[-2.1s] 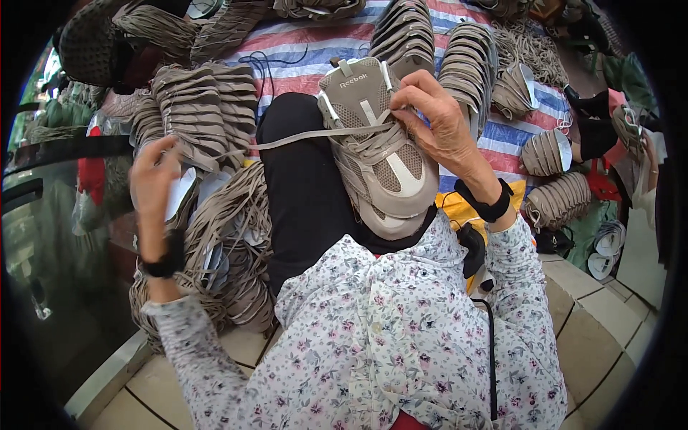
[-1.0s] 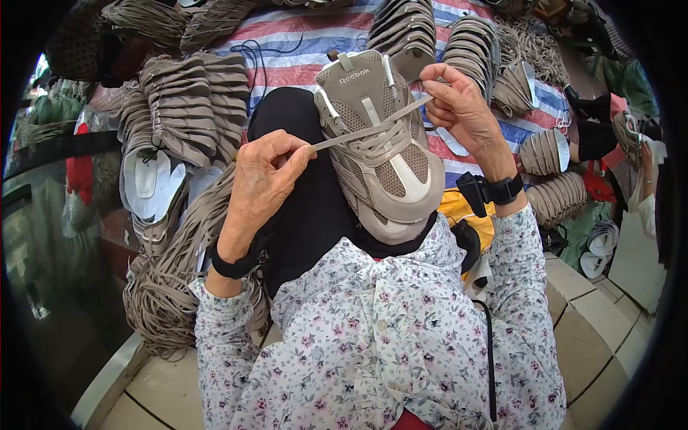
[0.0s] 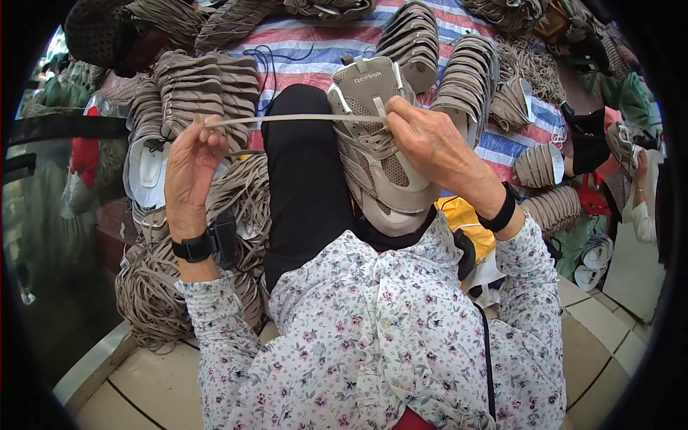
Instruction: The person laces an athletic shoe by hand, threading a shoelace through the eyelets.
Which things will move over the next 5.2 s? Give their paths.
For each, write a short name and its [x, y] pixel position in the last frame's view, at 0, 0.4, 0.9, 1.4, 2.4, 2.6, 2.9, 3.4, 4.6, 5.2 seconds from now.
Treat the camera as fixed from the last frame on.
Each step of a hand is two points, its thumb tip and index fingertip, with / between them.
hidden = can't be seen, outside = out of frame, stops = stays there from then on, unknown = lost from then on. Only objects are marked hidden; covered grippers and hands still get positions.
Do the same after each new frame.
taupe Reebok shoe upper: [383, 142] [385, 141] [386, 141] [386, 143] [381, 132] [370, 134] [380, 136] stops
flat taupe shoelace: [372, 127] [375, 129] [381, 129] [381, 134] [374, 125] [365, 129] [375, 129] [380, 131] [384, 135] [370, 141]
left hand: [195, 119]/[214, 118] [160, 159]/[169, 161] [80, 236]/[85, 239] [61, 272]/[64, 265] [345, 134]/[345, 148] [344, 137]/[340, 155] [347, 132]/[341, 152] [348, 131]/[335, 140] unknown
right hand: [400, 133]/[399, 126] [398, 147]/[395, 137] [578, 96]/[572, 81] [594, 169]/[592, 164] [587, 232]/[585, 231] [568, 212]/[572, 203] [492, 131]/[484, 112] [417, 119]/[412, 118] [416, 109]/[419, 104] [372, 128]/[371, 125]

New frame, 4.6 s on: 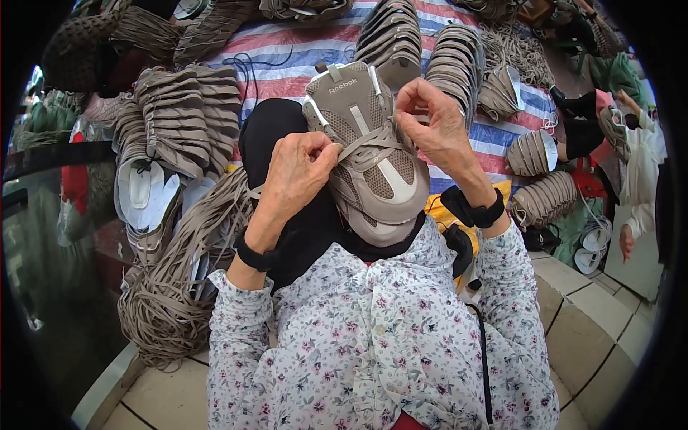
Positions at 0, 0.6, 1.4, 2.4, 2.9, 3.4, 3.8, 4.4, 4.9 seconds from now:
flat taupe shoelace: [365, 142] [352, 149] [341, 152] [369, 149] [360, 149] [359, 136] [348, 140] [362, 139] [364, 135]
right hand: [397, 112]/[400, 106] [352, 136]/[351, 133] [351, 142]/[346, 133] [397, 122]/[394, 117] [381, 125]/[380, 126] [443, 77]/[441, 74] [399, 127]/[398, 119] [380, 131]/[388, 129] [389, 141]/[397, 144]

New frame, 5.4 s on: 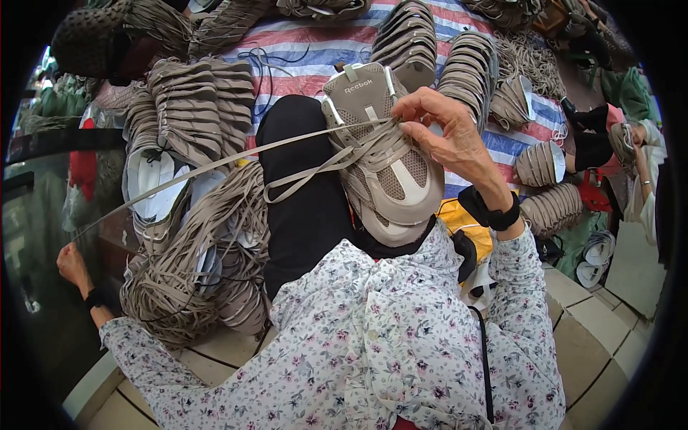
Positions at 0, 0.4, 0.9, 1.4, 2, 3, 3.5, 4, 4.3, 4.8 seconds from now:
taupe Reebok shoe upper: [383, 145] [381, 146] [379, 145] [378, 145] [376, 145] [376, 147] [374, 150] [371, 159] stops
flat taupe shoelace: [375, 133] [373, 136] [372, 138] [370, 139] [370, 138] [370, 139] [368, 137] [365, 144] [370, 144] [369, 138]
left hand: [72, 237]/[72, 239] [303, 150]/[301, 138] [332, 162]/[330, 157] [334, 161]/[327, 148] [346, 165]/[338, 148] [343, 161]/[334, 158] [327, 160]/[323, 159] [331, 142]/[341, 119] [340, 137]/[341, 128] [333, 142]/[325, 146]
right hand: [405, 127]/[402, 119] [403, 119]/[407, 114] [392, 126]/[395, 124] [395, 132]/[398, 133] [396, 130]/[396, 132] [398, 124]/[398, 126] [483, 62]/[473, 55] [546, 48]/[541, 39] [417, 130]/[410, 110] [402, 105]/[393, 101]

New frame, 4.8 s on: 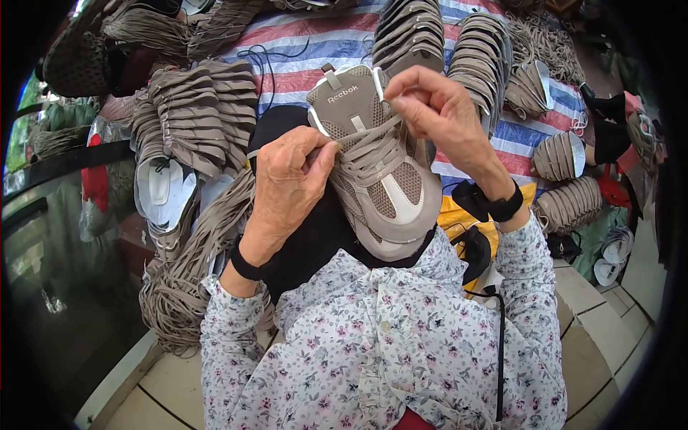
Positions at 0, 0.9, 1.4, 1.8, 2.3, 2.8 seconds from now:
taupe Reebok shoe upper: [376, 157] [384, 150] [379, 146] stops
flat taupe shoelace: [369, 139] [377, 131] [372, 128] [378, 109] [369, 122] [373, 125]
left hand: [333, 144]/[325, 149] [139, 218]/[145, 200] [90, 272]/[88, 262] [83, 266]/[76, 254] [318, 120]/[325, 127] [335, 144]/[333, 149]
right hand: [401, 103]/[391, 98] [470, 119]/[466, 119] [562, 138]/[559, 126] [571, 160]/[568, 156] [413, 102]/[407, 98] [408, 102]/[400, 101]

